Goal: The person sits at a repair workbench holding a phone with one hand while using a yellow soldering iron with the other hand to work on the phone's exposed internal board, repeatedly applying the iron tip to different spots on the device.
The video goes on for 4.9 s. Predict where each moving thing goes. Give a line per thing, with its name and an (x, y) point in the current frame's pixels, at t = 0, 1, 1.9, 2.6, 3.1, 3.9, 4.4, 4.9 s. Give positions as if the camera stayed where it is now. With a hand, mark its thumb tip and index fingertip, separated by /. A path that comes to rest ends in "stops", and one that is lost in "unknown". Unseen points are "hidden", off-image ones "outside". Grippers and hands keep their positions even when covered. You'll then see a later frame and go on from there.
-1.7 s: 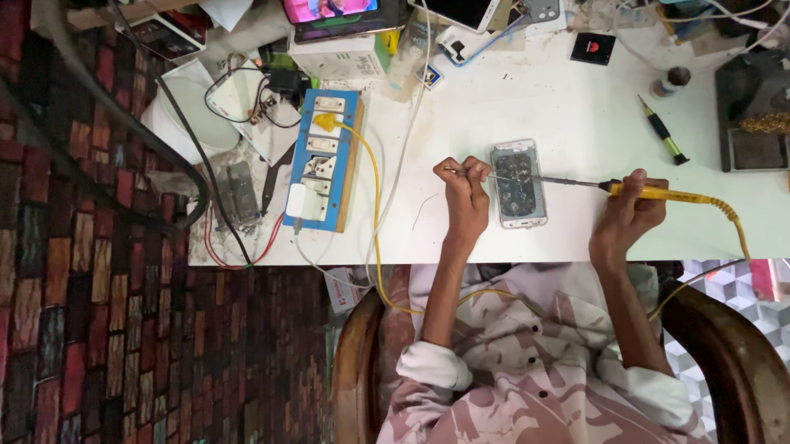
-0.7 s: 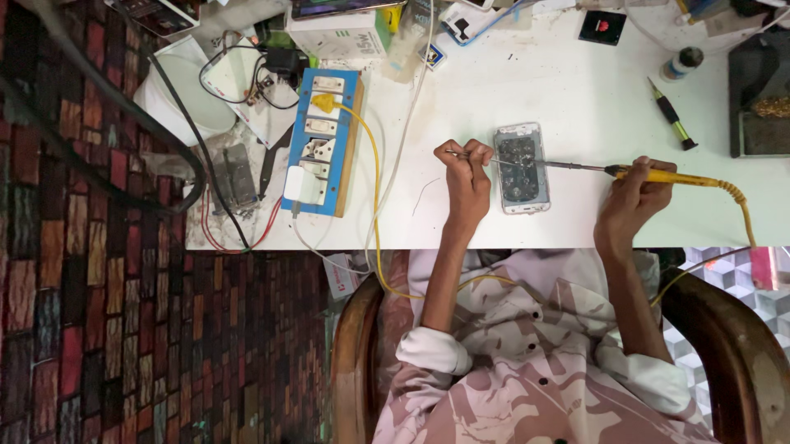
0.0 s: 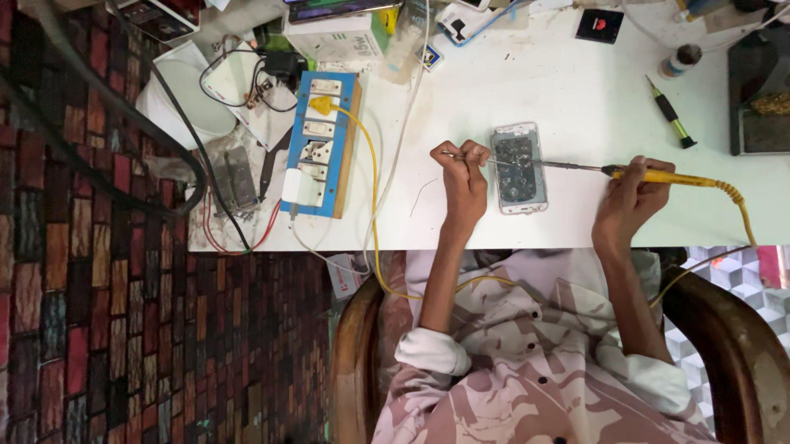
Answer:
thin metal tweezers: (476, 159) (477, 160) (475, 160) (475, 161) (476, 160) (478, 160) (475, 158) (483, 190)
left hand: (472, 151)/(461, 153) (474, 151)/(464, 154) (470, 154)/(461, 154) (473, 155)/(461, 157) (474, 154)/(463, 157) (474, 155)/(464, 156) (473, 154)/(463, 153) (474, 179)/(463, 184)

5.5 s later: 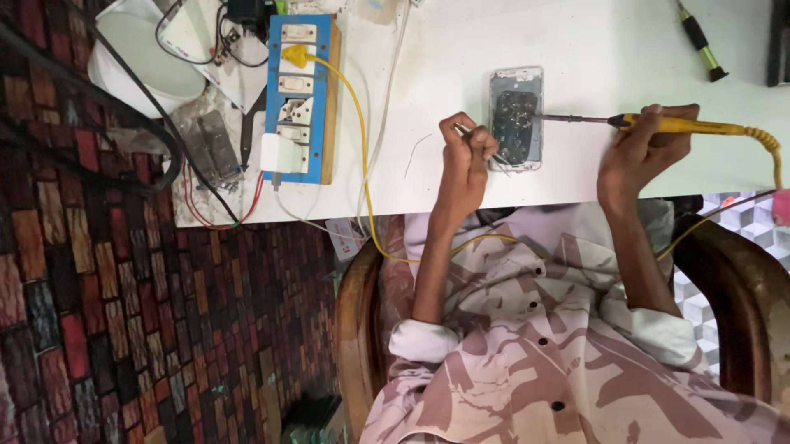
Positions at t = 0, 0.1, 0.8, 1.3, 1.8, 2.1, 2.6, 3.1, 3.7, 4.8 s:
yellow soldering iron: (649, 123) (650, 126) (658, 128) (681, 131) (666, 136) (656, 134) (654, 130) (696, 119) (667, 126) (649, 121)
thin metal tweezers: (484, 147) (474, 142) (449, 133) (498, 117) (481, 71) (456, 113) (476, 173) (507, 138) (472, 84) (478, 102)
white phone with exposed circuit board: (516, 118) (514, 119) (511, 119) (543, 119) (542, 119) (528, 127) (518, 148) (518, 121) (525, 110) (541, 112)
left hand: (477, 133)/(471, 130) (468, 130)/(462, 123) (437, 120)/(434, 120) (503, 110)/(497, 107) (477, 69)/(475, 57) (446, 116)/(444, 103) (473, 169)/(468, 161) (507, 134)/(500, 138) (450, 73)/(446, 78) (473, 88)/(468, 89)
right hand: (659, 107)/(654, 116) (657, 112)/(653, 125) (676, 115)/(666, 119) (707, 115)/(693, 118) (685, 115)/(675, 121) (665, 118)/(659, 125) (657, 114)/(650, 120) (721, 105)/(708, 107) (694, 107)/(677, 114) (653, 99)/(643, 115)

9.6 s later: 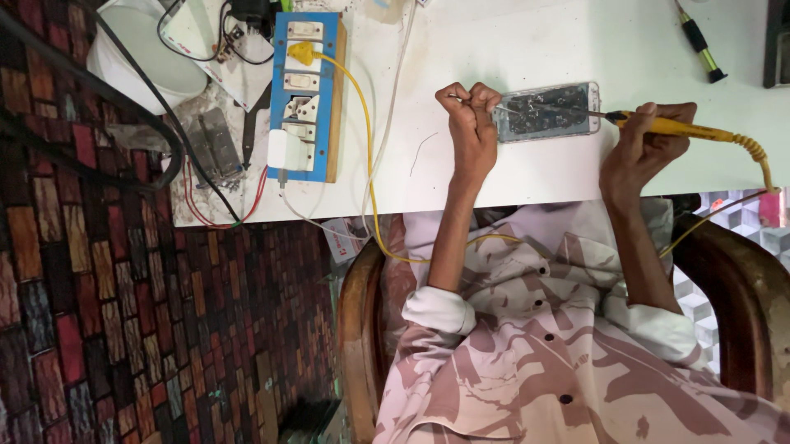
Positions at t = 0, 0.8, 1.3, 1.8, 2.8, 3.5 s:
yellow soldering iron: (643, 122) (662, 120) (665, 117) (659, 123) (595, 193) (617, 188)
right hand: (650, 103)/(648, 121) (678, 98)/(682, 101) (679, 102)/(678, 95) (664, 106)/(653, 120) (582, 161)/(593, 178) (606, 158)/(617, 161)

